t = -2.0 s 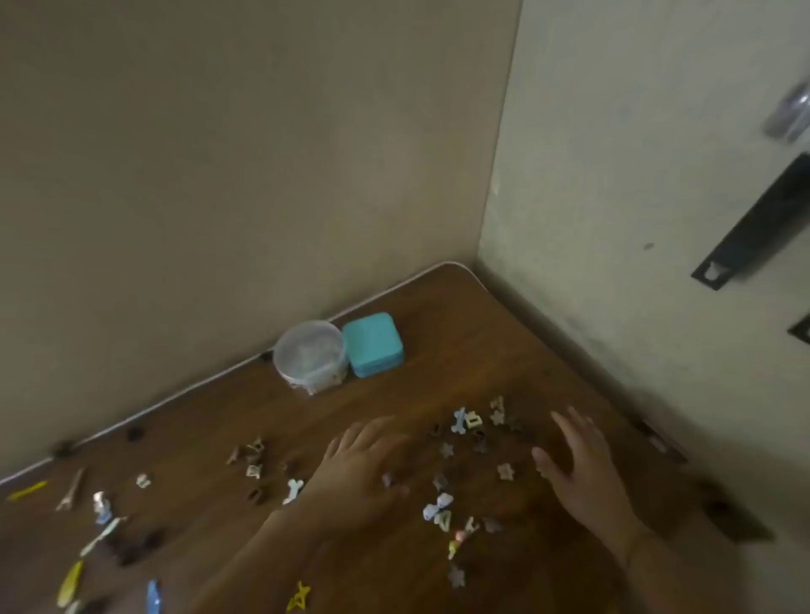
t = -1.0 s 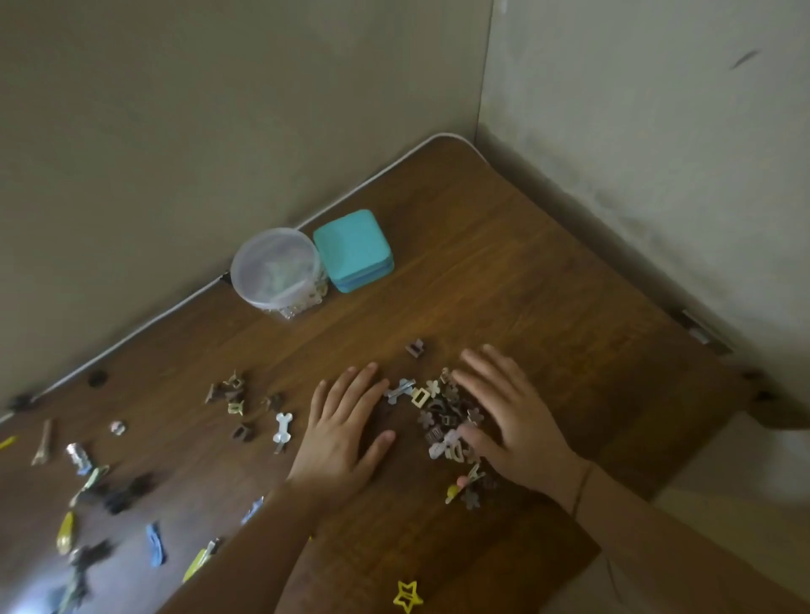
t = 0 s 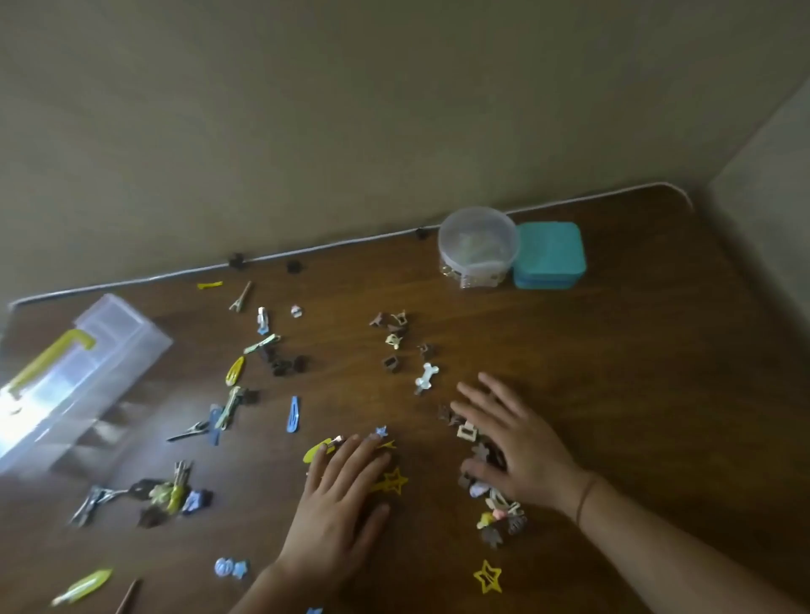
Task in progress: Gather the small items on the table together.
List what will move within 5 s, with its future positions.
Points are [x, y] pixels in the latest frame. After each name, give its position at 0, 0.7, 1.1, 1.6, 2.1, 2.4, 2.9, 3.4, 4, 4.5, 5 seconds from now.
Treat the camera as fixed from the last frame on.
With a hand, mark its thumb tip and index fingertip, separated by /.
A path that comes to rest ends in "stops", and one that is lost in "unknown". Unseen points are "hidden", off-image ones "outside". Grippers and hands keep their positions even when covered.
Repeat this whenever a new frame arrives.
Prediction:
pile of assorted hair clips: [487, 475] [414, 491] [422, 502] [428, 516] [419, 484] [418, 471] [413, 456] [424, 439] stops
small yellow star clip: hidden hidden hidden hidden hidden hidden hidden hidden outside [386, 613] outside
left hand: [385, 502]/[388, 455] [342, 496]/[343, 453] [355, 480]/[353, 431] [411, 509]/[417, 453] [403, 590]/[425, 507] [413, 605]/[431, 522] outside/[460, 567] outside outside outside/[389, 611] outside
right hand: [459, 456]/[450, 399] [379, 333]/[377, 292] [371, 450]/[355, 403] [448, 504]/[456, 442] [503, 600]/[524, 529] outside/[534, 564] outside outside outside outside outside

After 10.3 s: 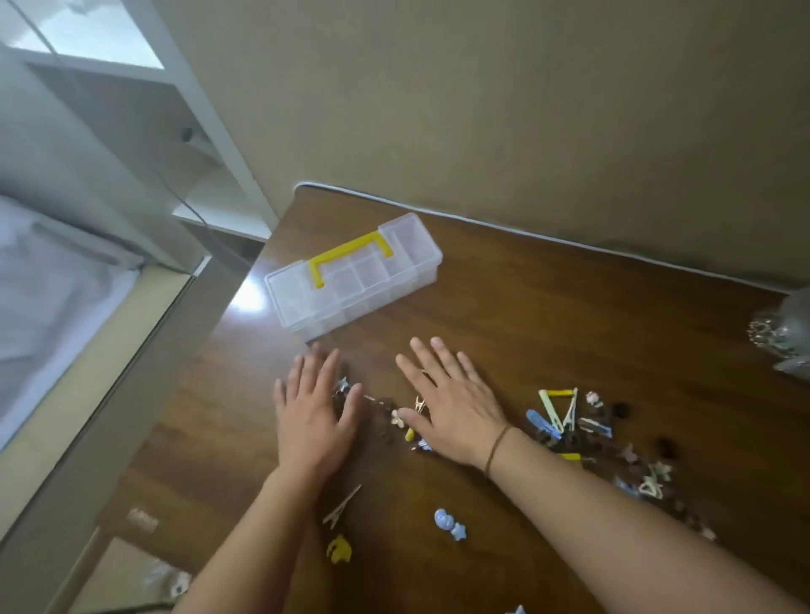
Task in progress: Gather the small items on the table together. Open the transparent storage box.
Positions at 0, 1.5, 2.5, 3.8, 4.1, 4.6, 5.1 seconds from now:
clear storage box with yellow handle: [354, 276] [354, 276] [354, 276] [354, 276] [354, 276] [356, 270] [425, 300]
pile of assorted hair clips: [614, 456] [603, 513] [585, 512] [569, 577] [561, 522] stops
left hand: [356, 385]/[338, 352] [535, 425]/[541, 374] [588, 415]/[572, 355] [583, 539]/[583, 473] [521, 400]/[521, 357] [349, 255]/[326, 225] [407, 305]/[373, 332]
right hand: [401, 404]/[403, 351] [565, 570]/[585, 509] [676, 455]/[682, 410] [570, 543]/[579, 474] [637, 506]/[637, 454] [417, 276]/[436, 231] [430, 282]/[454, 254]

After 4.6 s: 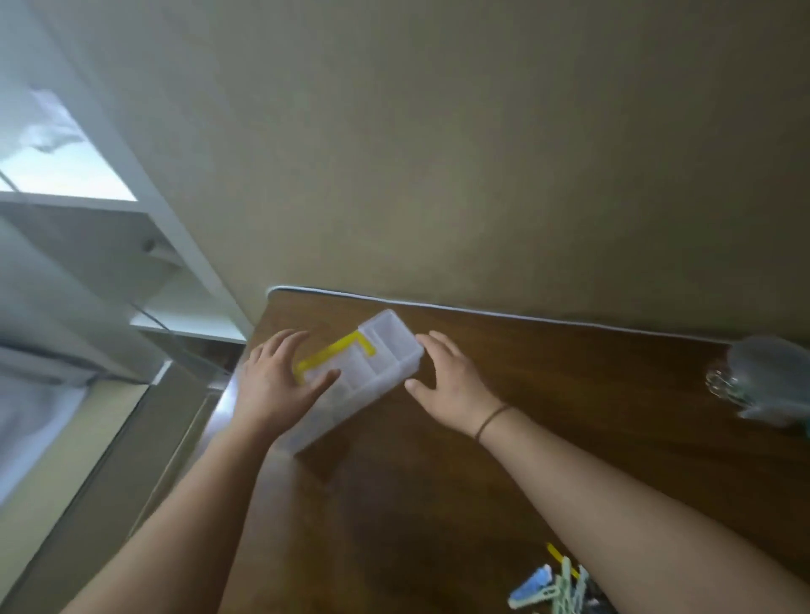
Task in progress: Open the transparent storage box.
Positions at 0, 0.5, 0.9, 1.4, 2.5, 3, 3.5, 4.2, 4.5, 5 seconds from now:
clear storage box with yellow handle: [344, 377] [414, 399] [558, 422] [614, 473] [573, 434] [545, 451] [567, 462] [578, 478] [570, 482] [577, 484]
left hand: [338, 368]/[311, 337] [401, 409]/[369, 442] [499, 469]/[471, 475] [553, 515]/[521, 418] [552, 424]/[523, 397] [559, 504]/[548, 398] [579, 510]/[572, 407] [603, 527]/[579, 405] [506, 585]/[465, 428] [515, 533]/[485, 447]
right hand: [407, 379]/[419, 331] [422, 384]/[439, 352] [615, 505]/[594, 437] [587, 551]/[576, 473] [566, 496]/[599, 429] [619, 458]/[628, 453] [637, 476]/[646, 481] [624, 518]/[667, 475] [569, 547]/[570, 535] [547, 516]/[573, 522]

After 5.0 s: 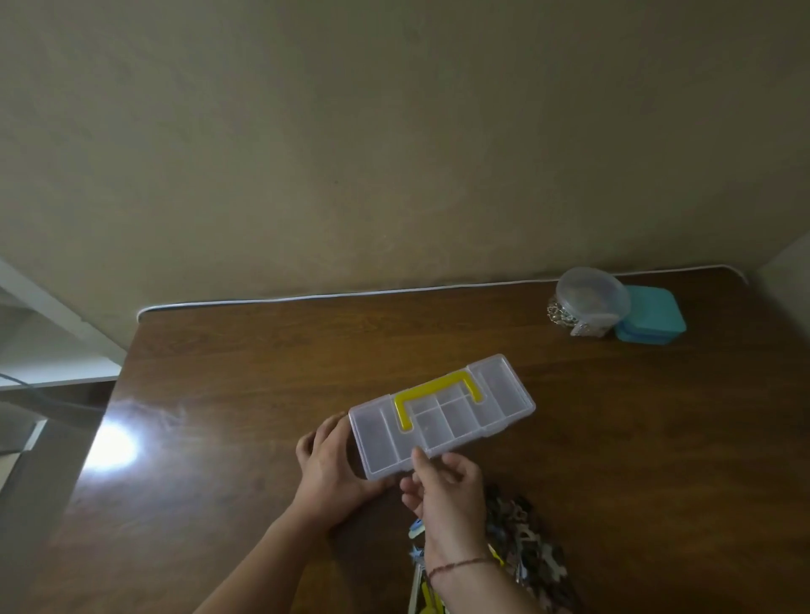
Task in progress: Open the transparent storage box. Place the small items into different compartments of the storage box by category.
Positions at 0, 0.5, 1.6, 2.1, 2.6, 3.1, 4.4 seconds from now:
clear storage box with yellow handle: [442, 417] [446, 452] [460, 450] [465, 456] [468, 474] [473, 479] [472, 482]
pale green alligator clip: hidden [450, 510] [450, 510] [450, 510] [448, 527] [385, 484] [399, 481]
blue snap clip: [423, 513] [423, 513] [423, 513] [423, 513] [423, 513] [423, 513] [401, 468]
left hand: [397, 472]/[367, 408] [403, 516]/[354, 411] [416, 490]/[390, 410] [413, 500]/[388, 415] [417, 522]/[388, 440] [415, 511]/[391, 434] [420, 520]/[392, 442]
right hand: [412, 448]/[436, 447] [499, 519]/[490, 415] [494, 476]/[487, 465] [463, 501]/[440, 498] [468, 546]/[459, 549] [391, 505]/[385, 505] [404, 499]/[408, 497]

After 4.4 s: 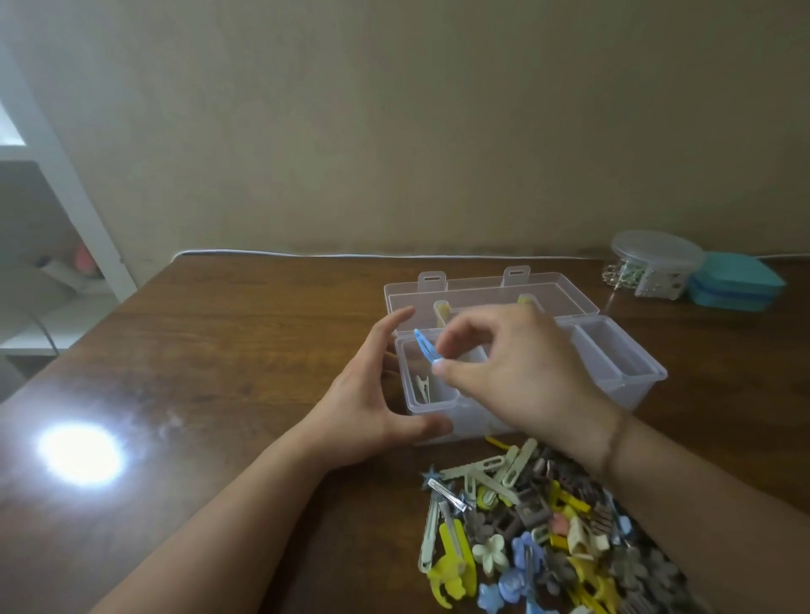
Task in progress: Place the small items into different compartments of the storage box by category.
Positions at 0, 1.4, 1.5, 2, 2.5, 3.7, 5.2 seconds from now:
silver clip with blue star: [444, 490] [425, 356] [423, 373] hidden hidden hidden hidden
long pale green clip: [429, 532] [429, 532] [429, 532] [410, 548] [420, 373] hidden hidden
yellow moon clip: [445, 580] [445, 580] [445, 580] [445, 580] [445, 580] [440, 362] hidden
yellow-green leaf-shaped clip: [458, 549] [458, 549] [458, 549] [458, 549] [458, 549] [458, 549] [421, 372]
left hand: [449, 426]/[419, 308] [450, 418]/[415, 291] [450, 418]/[415, 293] [453, 414]/[416, 292] [454, 417]/[419, 293] [452, 416]/[427, 303] [452, 416]/[426, 304]
right hand: [430, 359]/[436, 354] [428, 359]/[429, 344] [423, 361]/[421, 355] [421, 586]/[417, 559] [420, 381]/[422, 384] [430, 378]/[439, 382] [416, 393]/[422, 387]

